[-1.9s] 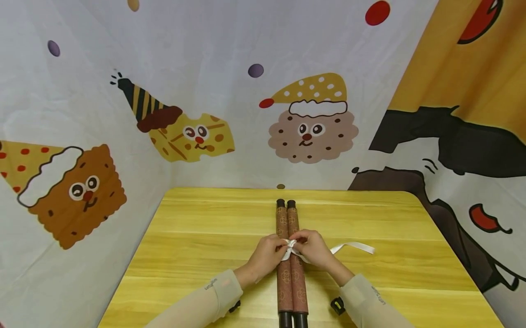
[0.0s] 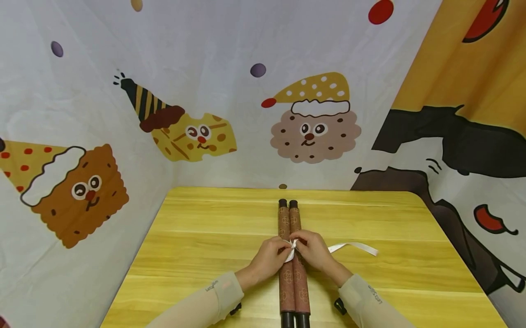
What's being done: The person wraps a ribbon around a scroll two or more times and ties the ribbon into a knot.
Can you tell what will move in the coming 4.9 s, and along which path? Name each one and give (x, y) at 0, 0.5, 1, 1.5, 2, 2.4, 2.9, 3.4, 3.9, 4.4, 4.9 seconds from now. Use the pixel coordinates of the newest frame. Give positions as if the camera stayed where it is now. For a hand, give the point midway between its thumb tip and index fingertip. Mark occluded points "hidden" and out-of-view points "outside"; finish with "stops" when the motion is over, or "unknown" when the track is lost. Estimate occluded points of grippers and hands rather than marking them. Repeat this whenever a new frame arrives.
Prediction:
left hand: (295, 250) (287, 255) (279, 254) (276, 253) (267, 249) (262, 247) (260, 243) (262, 243) (260, 243) (256, 245) (252, 246)
right hand: (295, 240) (297, 238) (303, 232) (311, 231) (316, 234) (318, 235) (316, 237) (302, 236) (314, 235) (321, 240) (323, 244)

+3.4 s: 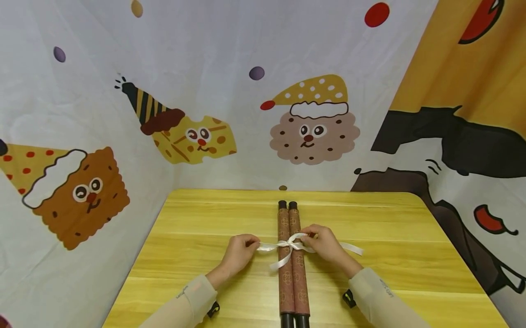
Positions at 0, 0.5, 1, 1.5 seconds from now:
right hand: (302, 237) (313, 237) (321, 241) (323, 246)

